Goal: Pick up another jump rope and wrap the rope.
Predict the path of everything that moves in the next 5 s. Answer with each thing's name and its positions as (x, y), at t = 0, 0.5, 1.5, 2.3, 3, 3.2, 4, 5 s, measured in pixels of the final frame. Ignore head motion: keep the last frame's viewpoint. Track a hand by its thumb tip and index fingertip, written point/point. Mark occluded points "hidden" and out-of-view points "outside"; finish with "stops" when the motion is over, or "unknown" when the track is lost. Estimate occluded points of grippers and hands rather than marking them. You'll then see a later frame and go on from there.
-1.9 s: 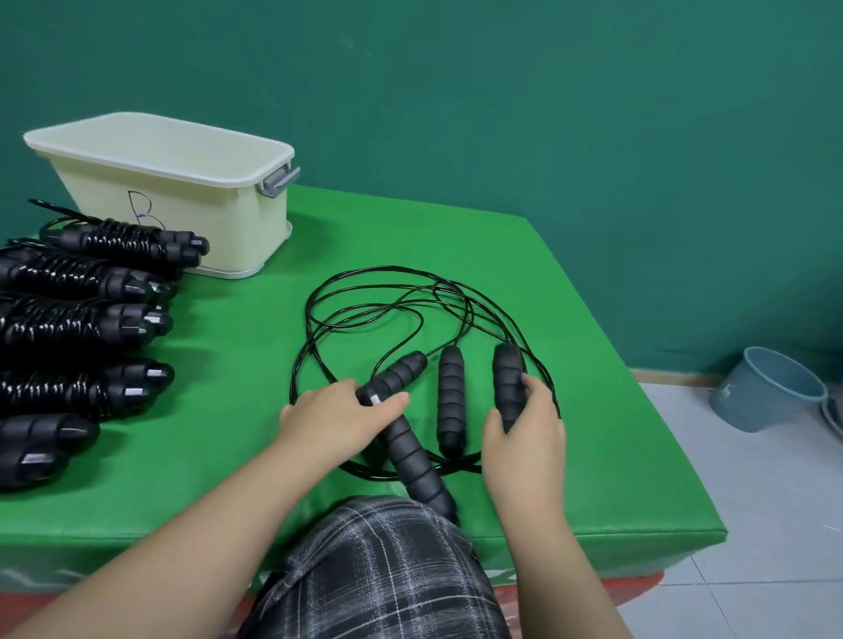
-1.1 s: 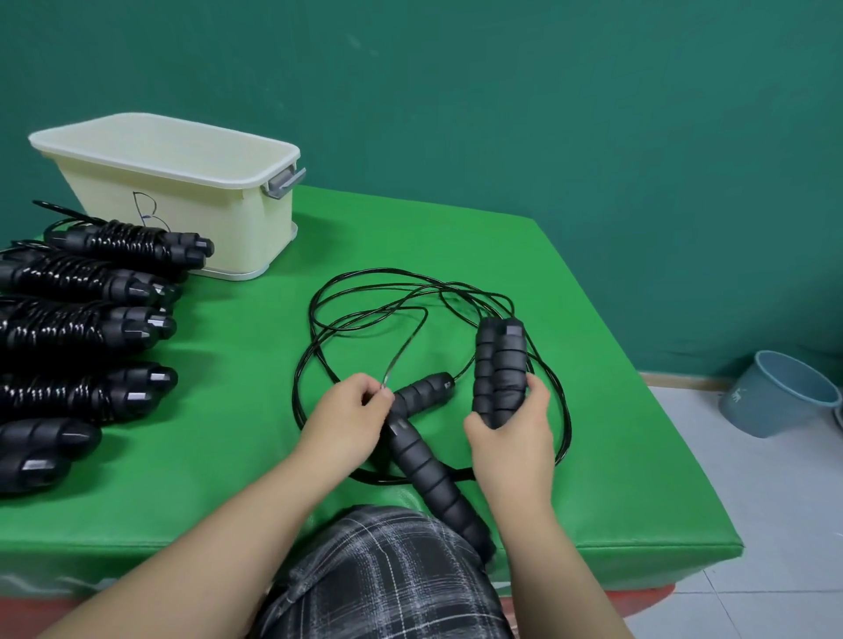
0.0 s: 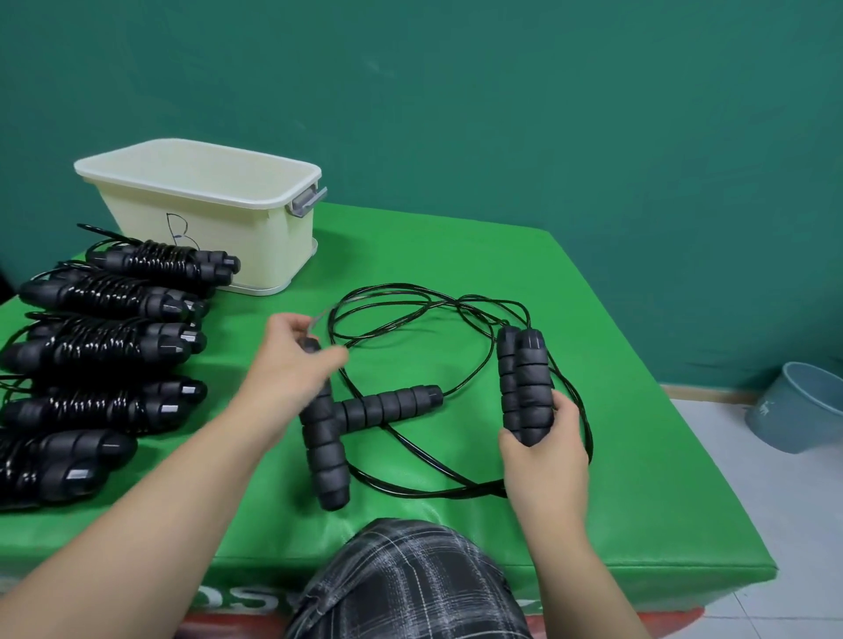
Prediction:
black jump rope with foam handles: (402, 402) (408, 418) (197, 324) (289, 561) (163, 484) (233, 508) (328, 539) (317, 529)
left hand: (350, 347)/(316, 323) (416, 411)/(411, 394) (176, 232)/(151, 205) (402, 496)/(367, 432) (207, 352)/(176, 316) (270, 371)/(248, 368) (374, 410)/(297, 364) (360, 460)/(310, 438)
right hand: (508, 430)/(530, 392) (496, 411)/(505, 390) (399, 496)/(402, 452) (415, 428)/(399, 395) (407, 431)/(432, 378) (282, 475)/(285, 447) (354, 594)/(354, 524) (260, 622)/(379, 493)

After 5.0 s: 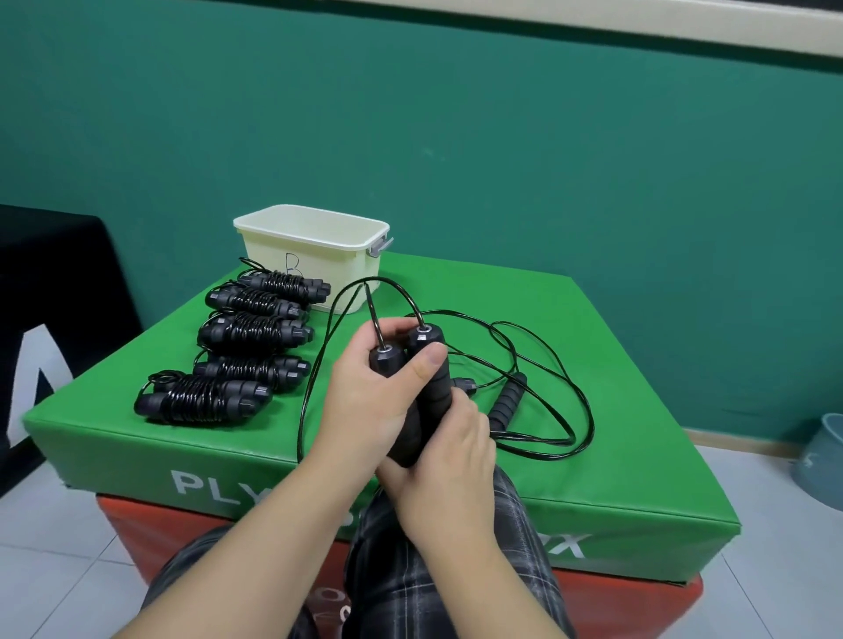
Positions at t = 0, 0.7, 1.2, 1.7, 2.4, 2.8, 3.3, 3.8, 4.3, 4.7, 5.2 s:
black jump rope with foam handles: (411, 393) (384, 414) (400, 400) (514, 366) (533, 349) (564, 316) (446, 425) (427, 363) (403, 312) (376, 349) (381, 374)
left hand: (438, 342)/(419, 328) (376, 320)/(358, 356) (345, 333)/(294, 333) (376, 325)/(350, 326) (441, 424)/(490, 358) (340, 329)/(365, 314) (370, 261)/(310, 294) (405, 256)/(318, 356) (341, 396)/(275, 456) (321, 418)/(291, 458) (351, 383)/(382, 392)
right hand: (369, 463)/(438, 395) (362, 484)/(411, 409) (409, 451)/(419, 400) (470, 439)/(487, 382) (472, 373)/(485, 370) (526, 362)/(541, 339) (493, 450)/(459, 391) (477, 378)/(479, 347) (424, 351)/(451, 338) (364, 403)/(375, 391) (354, 405)/(342, 409)

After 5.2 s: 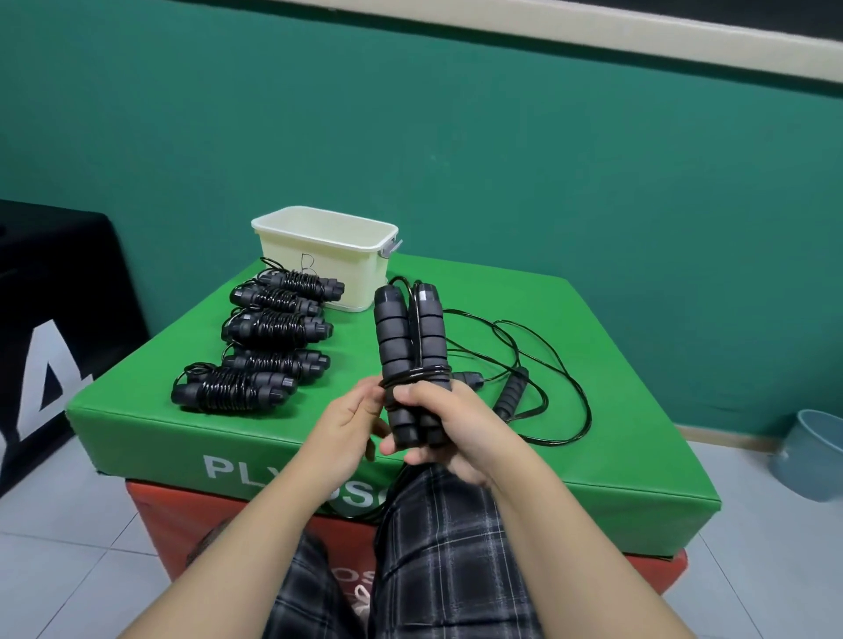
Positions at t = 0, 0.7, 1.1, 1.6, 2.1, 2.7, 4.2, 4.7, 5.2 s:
black jump rope with foam handles: (414, 365) (376, 379) (390, 376) (399, 381) (379, 391) (390, 383) (397, 379) (407, 372) (402, 382)
left hand: (390, 372)/(412, 382) (372, 402)/(381, 399) (366, 395)/(375, 387) (380, 386)/(378, 437) (377, 396)/(360, 444) (396, 410)/(374, 441) (384, 389)/(391, 424) (388, 389)/(368, 404) (395, 387)/(363, 424)
right hand: (391, 392)/(381, 395) (363, 412)/(397, 365) (403, 390)/(397, 385) (434, 383)/(405, 389) (364, 439)/(401, 367) (386, 423)/(415, 362) (383, 417)/(419, 358) (415, 404)/(418, 373) (438, 385)/(430, 365)

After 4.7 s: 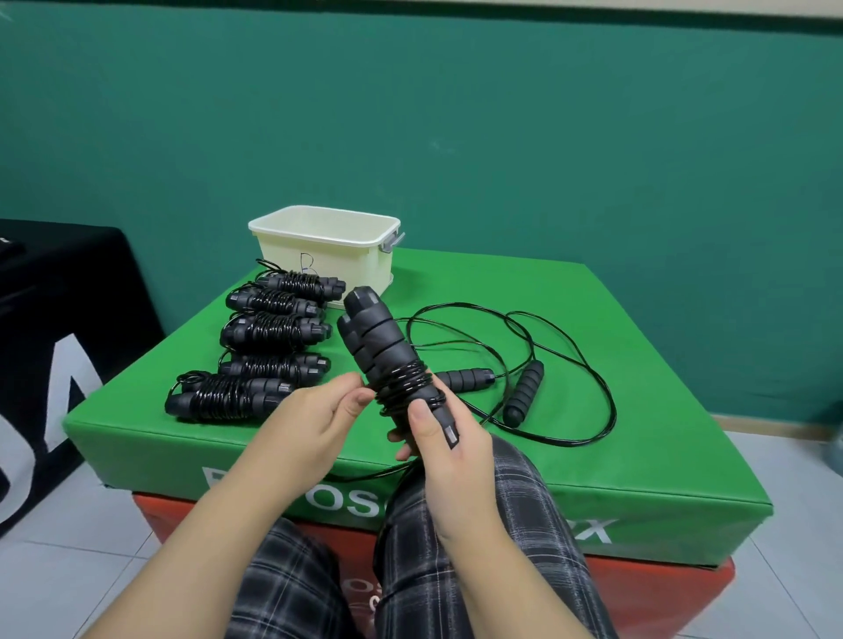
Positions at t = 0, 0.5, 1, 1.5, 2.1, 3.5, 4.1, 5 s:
black jump rope with foam handles: (395, 372) (391, 384) (384, 387) (386, 384) (381, 388) (382, 394) (393, 390) (398, 399)
left hand: (370, 392)/(355, 409) (381, 389)/(352, 431) (364, 402)/(358, 435) (376, 380)/(367, 408) (363, 401)/(341, 445) (364, 398)/(333, 448) (374, 405)/(359, 394) (373, 394)/(382, 404)
right hand: (404, 407)/(412, 372) (431, 384)/(422, 362) (358, 432)/(408, 359) (402, 401)/(401, 387) (360, 423)/(400, 353) (393, 411)/(401, 358) (367, 414)/(403, 347) (388, 413)/(400, 371)

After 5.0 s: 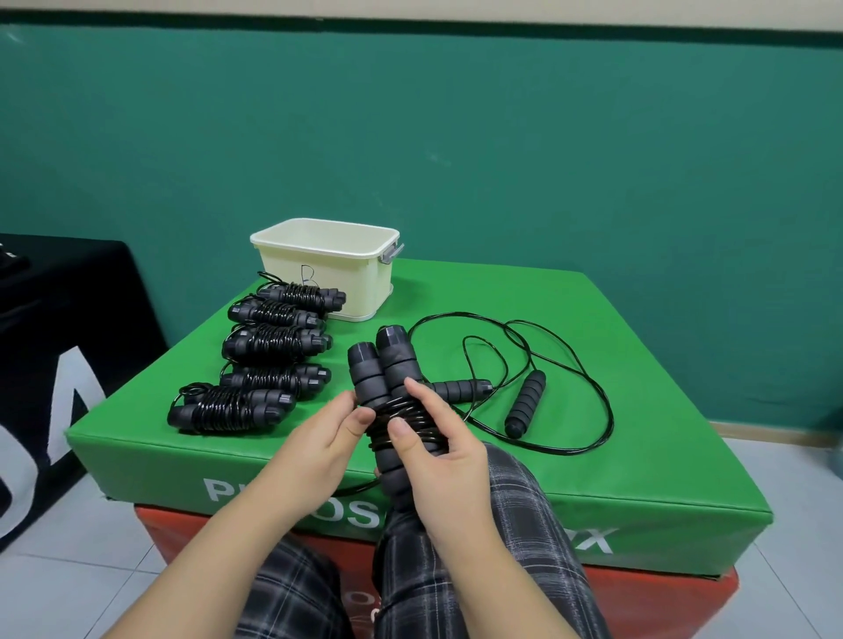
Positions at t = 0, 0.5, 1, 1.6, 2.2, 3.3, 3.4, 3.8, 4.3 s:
black jump rope with foam handles: (395, 410) (383, 409) (385, 399) (410, 396) (406, 396) (397, 402) (396, 403) (386, 411) (379, 402)
left hand: (371, 405)/(381, 415) (384, 398)/(345, 452) (374, 419)/(370, 438) (362, 413)/(363, 405) (346, 426)/(370, 406) (366, 403)/(347, 426) (361, 402)/(347, 429) (362, 391)/(365, 438) (359, 404)/(342, 455)
right hand: (386, 424)/(397, 382) (387, 421)/(394, 386) (351, 445)/(403, 365) (422, 410)/(420, 387) (424, 408)/(411, 391) (407, 409)/(410, 387) (410, 410)/(413, 388) (397, 403)/(405, 384) (367, 429)/(399, 369)

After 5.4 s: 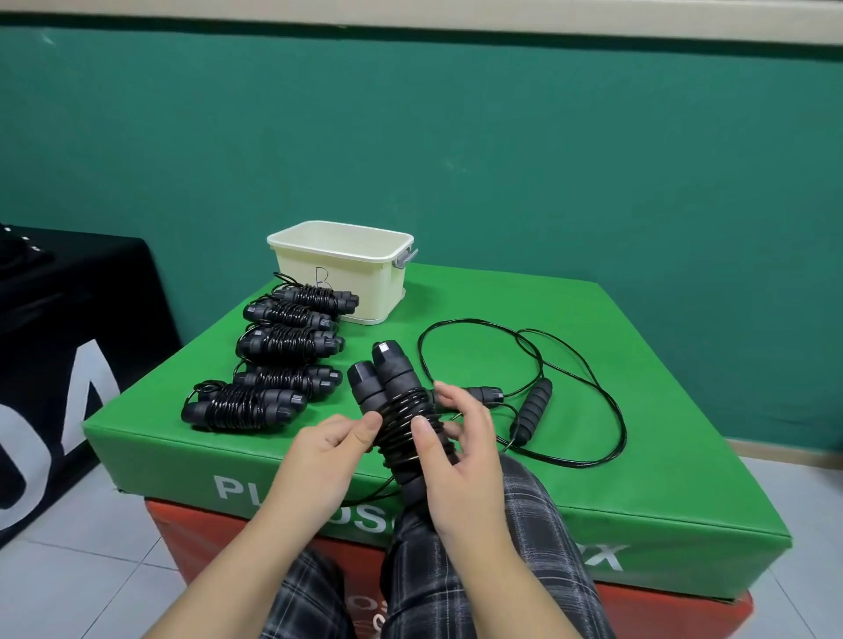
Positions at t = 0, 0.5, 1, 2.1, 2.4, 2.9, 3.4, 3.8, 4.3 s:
black jump rope with foam handles: (403, 418) (403, 406) (399, 412) (390, 410) (415, 397) (397, 413) (398, 418) (393, 412) (417, 408)
left hand: (375, 402)/(352, 469) (376, 424)/(389, 425) (372, 412)/(363, 405) (363, 410)/(353, 455) (373, 410)/(393, 422) (369, 413)/(382, 397) (377, 419)/(365, 449) (383, 429)/(368, 459) (360, 418)/(367, 412)
right hand: (412, 419)/(419, 388) (368, 449)/(428, 377) (390, 443)/(409, 402) (358, 457)/(431, 366) (385, 431)/(443, 375) (391, 436)/(404, 396) (433, 415)/(420, 378) (353, 454)/(433, 363) (413, 417)/(416, 394)

